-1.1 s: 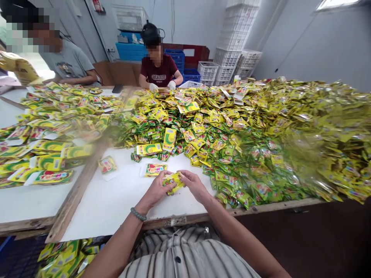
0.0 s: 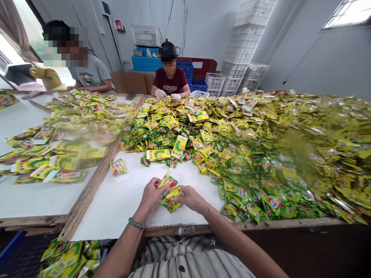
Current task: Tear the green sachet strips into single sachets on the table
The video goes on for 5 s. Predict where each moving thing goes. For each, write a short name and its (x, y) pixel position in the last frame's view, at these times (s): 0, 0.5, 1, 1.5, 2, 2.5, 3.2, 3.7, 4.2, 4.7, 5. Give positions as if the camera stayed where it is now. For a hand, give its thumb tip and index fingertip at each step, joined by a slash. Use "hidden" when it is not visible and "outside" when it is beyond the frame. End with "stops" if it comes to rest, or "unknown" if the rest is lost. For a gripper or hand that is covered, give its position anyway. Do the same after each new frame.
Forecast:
yellow-green printed pouch: (168, 185) (171, 194) (172, 194) (170, 199) (150, 192) hidden hidden hidden hidden hidden hidden
small green sachet: (170, 204) (181, 182) hidden hidden hidden hidden hidden hidden hidden hidden hidden
small yellow sachet: (175, 194) (187, 175) (182, 177) hidden hidden hidden hidden hidden hidden hidden hidden
yellow-green printed pouch: (119, 169) (119, 169) (119, 169) (119, 169) (119, 169) (133, 172) (148, 174) (153, 180) (171, 197) (175, 198) (166, 203)
small yellow sachet: hidden hidden hidden hidden hidden (198, 171) (194, 184) (190, 194) (193, 192) (194, 187) (184, 182)
small green sachet: (146, 161) (146, 161) (146, 161) (146, 161) (146, 161) (146, 161) (146, 161) (152, 165) (145, 193) stops
left hand: (169, 183)/(163, 183) (171, 189)/(169, 185) (173, 190)/(171, 184) (174, 191)/(173, 185) (152, 181)/(150, 178) unknown
right hand: (172, 197)/(171, 194) (181, 178)/(182, 179) (179, 180)/(181, 182) (177, 184)/(174, 191) (181, 182)/(178, 179) (200, 173)/(196, 169) (189, 201)/(185, 192) (188, 193)/(191, 193) (193, 188)/(197, 194) (193, 188)/(192, 189) (183, 184)/(180, 184)

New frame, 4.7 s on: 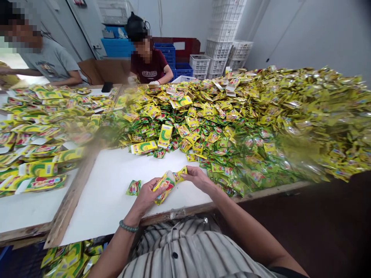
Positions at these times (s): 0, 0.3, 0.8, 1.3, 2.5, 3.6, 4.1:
yellow-green printed pouch: (164, 188) (153, 194) (121, 209) (107, 217) (127, 211) (131, 207) (136, 208)
small yellow sachet: (181, 175) (170, 171) (133, 189) (122, 193) hidden hidden hidden
small green sachet: (134, 188) (134, 188) hidden hidden (147, 186) stops
left hand: (168, 186)/(168, 180) (159, 191)/(157, 179) (126, 205)/(128, 191) (112, 212)/(115, 197) (133, 205)/(136, 189) (133, 200)/(139, 188) (139, 198)/(144, 188)
right hand: (180, 175)/(180, 177) (169, 173)/(166, 173) (130, 194)/(141, 189) (123, 195)/(128, 192) (142, 190)/(143, 187) (146, 188)/(148, 183) (147, 189)/(152, 184)

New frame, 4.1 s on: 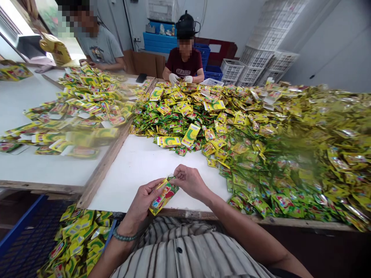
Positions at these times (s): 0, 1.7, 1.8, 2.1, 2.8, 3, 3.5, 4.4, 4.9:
small green sachet: hidden hidden (196, 158) (190, 174) (192, 179) (194, 183) (182, 175) (189, 170) (191, 168)
small yellow sachet: hidden hidden hidden (207, 162) (205, 172) (205, 172) (198, 175) (198, 171) (199, 168)
right hand: (172, 182)/(177, 178) (201, 153)/(202, 152) (197, 158)/(198, 157) (205, 166)/(204, 166) (193, 176)/(194, 179) (196, 178)/(195, 181) (198, 175)/(203, 173) (194, 169)/(195, 169) (196, 168)/(194, 168)

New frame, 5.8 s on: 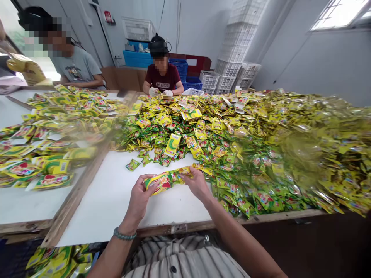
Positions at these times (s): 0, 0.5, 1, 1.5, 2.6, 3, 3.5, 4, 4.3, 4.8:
small yellow sachet: (185, 172) (182, 174) (178, 178) hidden hidden hidden hidden hidden hidden hidden
yellow-green printed pouch: (158, 183) (164, 186) (166, 192) (163, 194) hidden hidden hidden hidden hidden hidden
yellow-green printed pouch: (173, 145) (173, 145) (173, 145) (173, 145) (173, 145) (176, 138) (154, 178) (157, 192) (152, 193) (152, 193)
small yellow sachet: hidden hidden hidden hidden hidden (196, 170) (185, 170) (166, 176) (159, 177) (155, 177)
small green sachet: hidden hidden hidden hidden hidden hidden hidden hidden (164, 163) (167, 171)
left hand: (159, 182)/(153, 176) (161, 186)/(160, 179) (168, 191)/(166, 182) (166, 187)/(164, 182) unknown
right hand: (181, 174)/(181, 174) (178, 177)/(178, 177) (177, 180)/(176, 179) (169, 185)/(168, 190) (193, 157)/(190, 149) (201, 160)/(204, 161) (185, 169)/(187, 169) (162, 177)/(166, 177) (176, 165)/(168, 157) (168, 169)/(168, 171)

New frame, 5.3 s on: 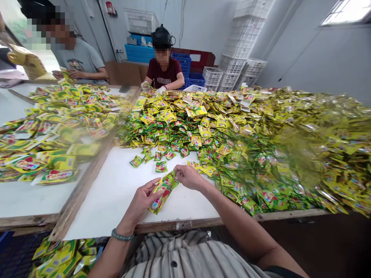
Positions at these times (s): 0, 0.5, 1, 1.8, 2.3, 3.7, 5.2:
small green sachet: (172, 180) (166, 187) hidden hidden hidden hidden hidden
small yellow sachet: (194, 166) (194, 166) (192, 166) (176, 167) (177, 168) (193, 159) (193, 155)
small green sachet: (161, 166) (161, 166) (161, 166) (168, 172) (174, 178) (187, 166) (187, 164)
yellow-green printed pouch: (197, 110) (197, 110) (197, 110) (197, 110) (197, 110) (198, 114) (177, 178)
left hand: (164, 190)/(163, 177) (165, 189)/(163, 179) (98, 151)/(80, 147) (172, 171)/(165, 169) (173, 168)/(172, 168) (194, 115)/(191, 113) (182, 182)/(180, 176)
right hand: (173, 177)/(173, 177) (169, 183)/(165, 185) (190, 175)/(184, 167) (178, 166)/(178, 168) (180, 167)/(180, 169) (187, 163)/(186, 162) (190, 160)/(190, 161)

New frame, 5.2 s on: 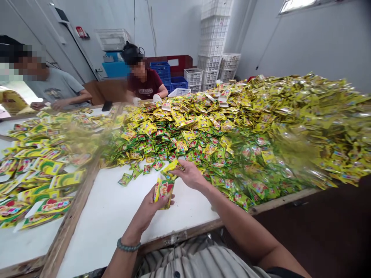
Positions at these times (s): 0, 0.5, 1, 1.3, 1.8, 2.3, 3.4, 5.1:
yellow-green printed pouch: (164, 191) (163, 199) (158, 207) (156, 216) (145, 209) hidden hidden hidden
small green and yellow sachets: hidden hidden hidden hidden hidden hidden (166, 173) (175, 164)
left hand: (169, 195)/(168, 187) (168, 202)/(169, 194) (164, 211)/(166, 200) (166, 212)/(168, 205) (155, 201)/(155, 200) (121, 159)/(121, 160) (163, 175)/(162, 172) (163, 119)/(158, 114)
right hand: (172, 170)/(173, 171) (166, 181)/(169, 180) (165, 191)/(169, 195) (159, 202)/(162, 209) (153, 187)/(150, 194) (163, 162)/(160, 163) (171, 172)/(170, 173) (179, 160)/(178, 164)

